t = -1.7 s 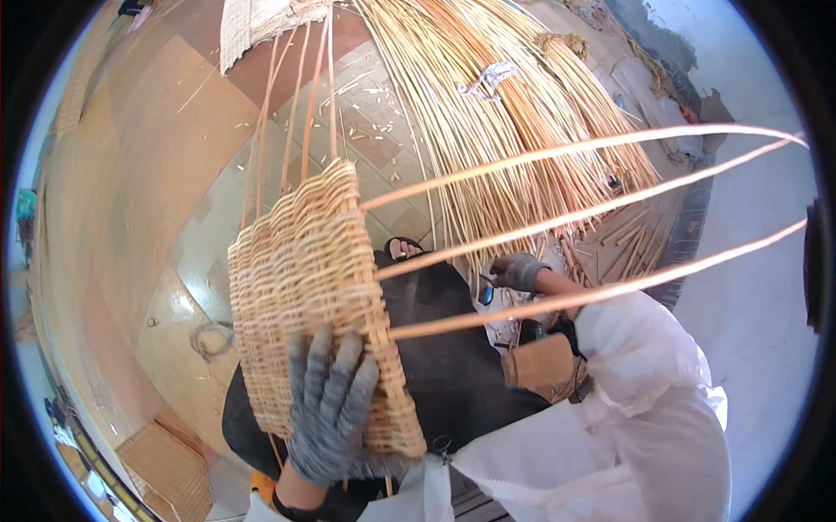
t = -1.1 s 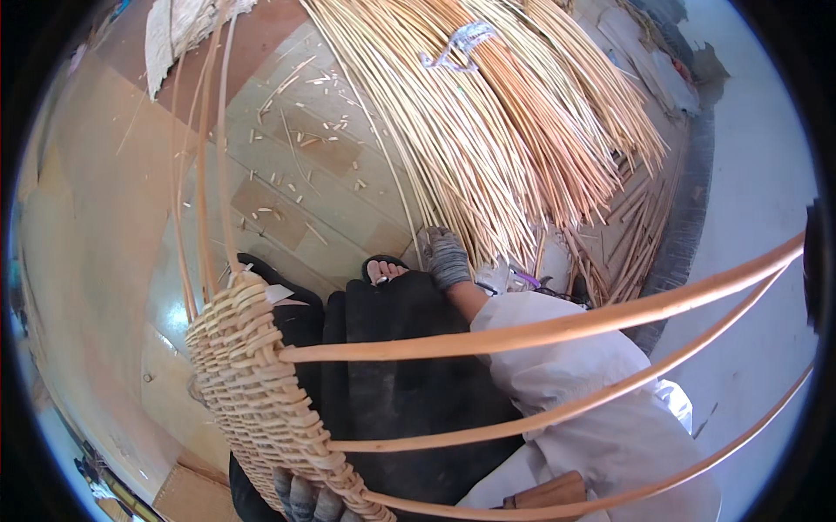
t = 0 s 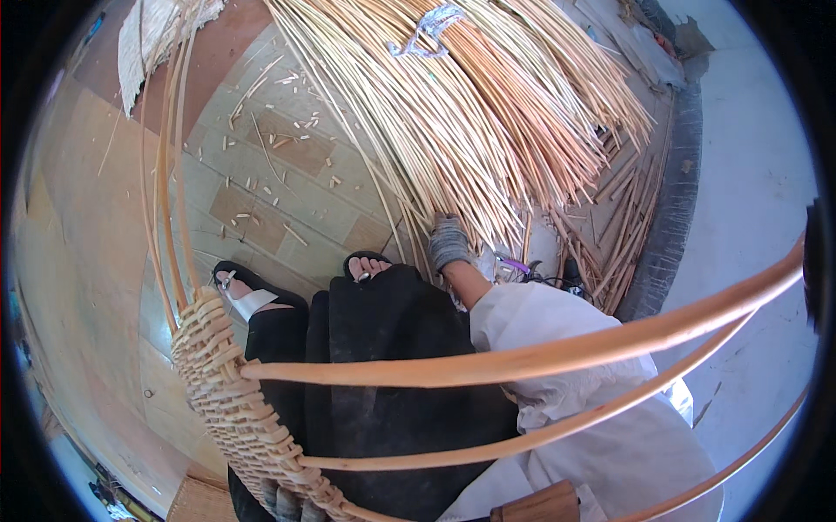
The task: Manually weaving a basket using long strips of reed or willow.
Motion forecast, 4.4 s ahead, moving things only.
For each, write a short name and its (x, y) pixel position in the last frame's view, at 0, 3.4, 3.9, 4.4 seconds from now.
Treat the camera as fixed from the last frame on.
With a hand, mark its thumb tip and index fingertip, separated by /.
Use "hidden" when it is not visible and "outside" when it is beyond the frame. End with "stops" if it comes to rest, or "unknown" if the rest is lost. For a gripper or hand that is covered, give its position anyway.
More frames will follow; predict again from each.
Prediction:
small bunch of willow rods: hidden (418, 158) (420, 156) (426, 125)
right hand: (426, 230)/(430, 219) (443, 199)/(443, 198) (448, 201)/(449, 204) (450, 195)/(461, 192)

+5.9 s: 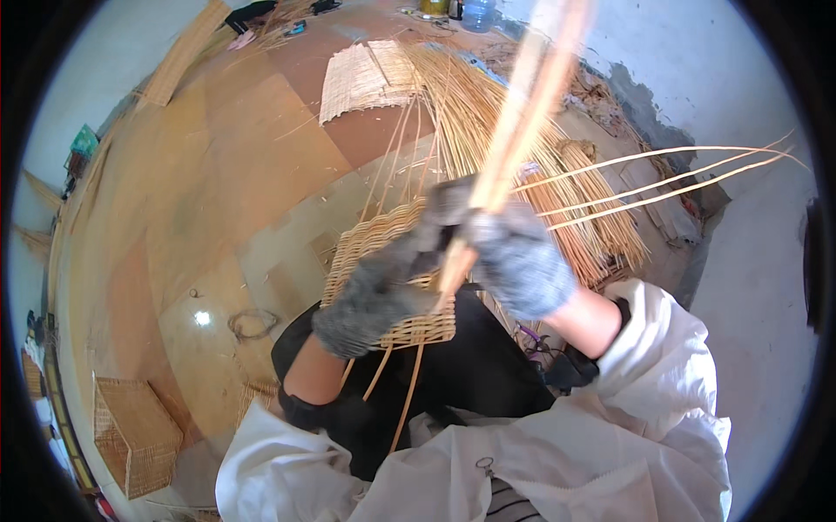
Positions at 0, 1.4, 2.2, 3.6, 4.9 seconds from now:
wooden-handled metal awl: (518, 290) (518, 290) (518, 290) hidden (529, 352)
small bunch of willow rods: (509, 144) (425, 187) (422, 200) (416, 193) (432, 211)
single willow rod: hidden (590, 312) (562, 276) (529, 233) (548, 250)
left hand: (432, 280)/(439, 249) (431, 307)/(424, 257) (444, 329)/(434, 260) (447, 318)/(432, 256) (445, 357)/(435, 276)
right hand: (481, 215)/(454, 215) (607, 310)/(594, 313) (538, 299)/(544, 290) (482, 284)/(483, 269) (550, 374)/(531, 347)

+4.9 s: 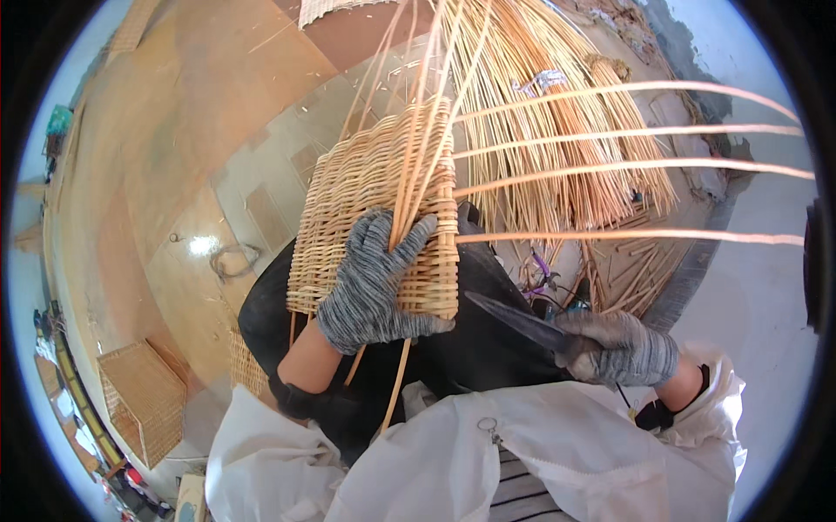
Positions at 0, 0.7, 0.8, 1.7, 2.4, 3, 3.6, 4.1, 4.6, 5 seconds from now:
woven wicker basket base: (376, 215) (384, 210) (385, 209) (382, 207) (370, 223) (361, 225) (359, 234) (363, 228) (354, 224) (354, 224)
wooden-handled metal awl: (549, 337) (538, 318) (529, 346) (528, 308) (513, 274) (507, 264) (507, 279) (495, 268) (530, 275) (530, 275)
small bunch of willow rods: (428, 130) (425, 140) (426, 142) (428, 137) (419, 143) (410, 141) (414, 142) (414, 130) (442, 75) (511, 38)
left hand: (441, 337)/(431, 226) (441, 334)/(429, 223) (441, 333)/(428, 222) (437, 328)/(422, 222) (441, 324)/(419, 216) (440, 318)/(421, 219) (442, 324)/(424, 220) (443, 311)/(420, 216) (434, 333)/(450, 270) (425, 293)/(445, 269)
right hand: (572, 378)/(552, 331) (553, 354)/(530, 307) (554, 371)/(525, 332) (550, 342)/(526, 302) (549, 296)/(514, 267) (530, 272)/(525, 271) (524, 294)/(505, 280) (550, 285)/(480, 263) (404, 156)/(424, 156) (460, 147)/(451, 144)

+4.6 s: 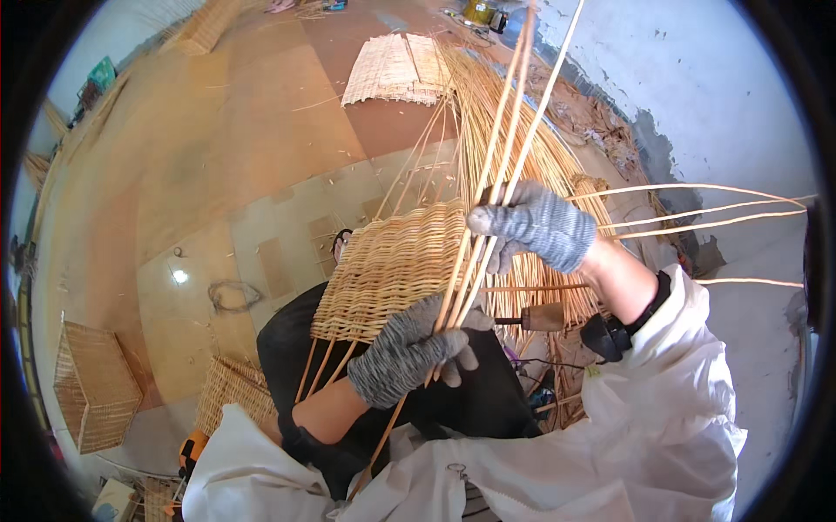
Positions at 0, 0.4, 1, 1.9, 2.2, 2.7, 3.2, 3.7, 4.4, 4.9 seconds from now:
small bunch of willow rods: (496, 183) (532, 168) (516, 117) (375, 190) (434, 212) (488, 221) (484, 230) (478, 231) (462, 226) (474, 227)
single willow rod: hidden hidden hidden (610, 342) (610, 349) (599, 337) (589, 351) (592, 349) (568, 294) (604, 306)
left hand: (463, 338)/(472, 305) (459, 312)/(470, 303) (436, 309)/(439, 289) (373, 282)/(367, 262) (423, 313)/(419, 283) (444, 355)/(450, 285) (448, 357)/(454, 290) (446, 351)/(452, 293) (440, 346)/(443, 283) (462, 349)/(459, 285)
right hand: (478, 219)/(473, 227) (500, 222)/(487, 224) (468, 222)/(460, 222) (605, 344)/(607, 339) (618, 350)/(624, 343) (597, 338)/(608, 336) (689, 325)/(661, 352) (679, 296)/(659, 320) (632, 291)/(596, 320) (638, 290)/(613, 319)

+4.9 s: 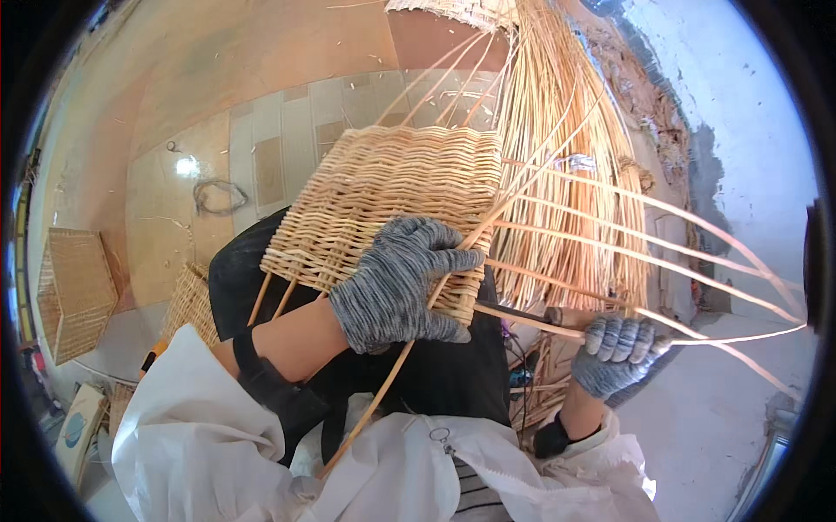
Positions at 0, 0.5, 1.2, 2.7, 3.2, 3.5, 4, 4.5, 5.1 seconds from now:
woven wicker basket base: (388, 219) (376, 221) (414, 214) hidden hidden (119, 107) (459, 330) (435, 279) (386, 316)
wooden-handled metal awl: (549, 316) (549, 316) (577, 323) (187, 53) hidden (526, 189) (536, 301) (437, 382) (511, 313)
small bunch of willow rods: (516, 189) (519, 190) (533, 124) hidden hidden outside (582, 205) (623, 275) (495, 126)
single willow rod: (647, 313) (647, 313) (658, 358) hidden hidden (757, 198) (617, 260) hidden hidden
single willow rod: (634, 342) (638, 415) (633, 411) hidden hidden (748, 208) (624, 255) hidden hidden
left hand: (457, 339)/(476, 258) (447, 344)/(468, 267) (397, 160)/(411, 126) unknown
right hand: (674, 340)/(638, 364) (700, 445)/(608, 447) (543, 381)/(563, 367) (155, 137)/(176, 109) unknown

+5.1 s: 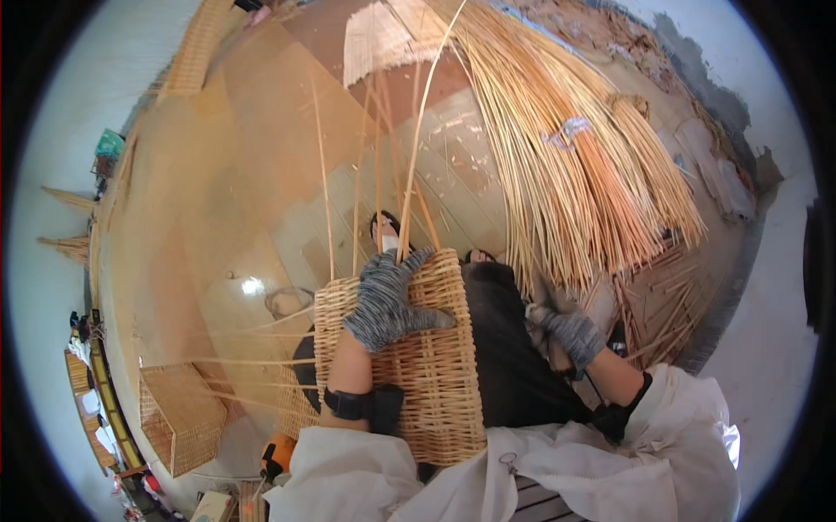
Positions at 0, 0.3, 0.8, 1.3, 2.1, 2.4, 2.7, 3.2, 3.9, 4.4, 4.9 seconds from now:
woven wicker basket base: (398, 359) (404, 358) (407, 342) (405, 344) (398, 346) (395, 344) (386, 334) (372, 328) (361, 330) (371, 362) (349, 383)
wooden-handled metal awl: (546, 307) (557, 309) (586, 217) (549, 300) (544, 330) (546, 322) (537, 287) (509, 289) (492, 278) (507, 266) hidden
small bunch of willow rods: (415, 144) (434, 164) (423, 176) (425, 170) (423, 180) (418, 180) (408, 176) (398, 176) (386, 164) (390, 146) (518, 130)
left hand: (449, 326)/(425, 255) (462, 345)/(441, 268) (456, 335)/(440, 261) (456, 342)/(442, 261) (449, 357)/(441, 256) (449, 352)/(438, 251) (440, 344)/(430, 242) (434, 334)/(422, 240) (427, 335)/(416, 243) (423, 307)/(409, 242) (438, 328)/(442, 272)
right hand: (527, 330)/(524, 326) (561, 333)/(556, 318) (562, 261)/(547, 261) (553, 318)/(539, 294) (556, 355)/(538, 321) (567, 347)/(546, 313) (558, 300)/(531, 278) (550, 301)/(515, 279) (510, 287)/(483, 272) (519, 272)/(505, 262) (479, 235)/(470, 238)

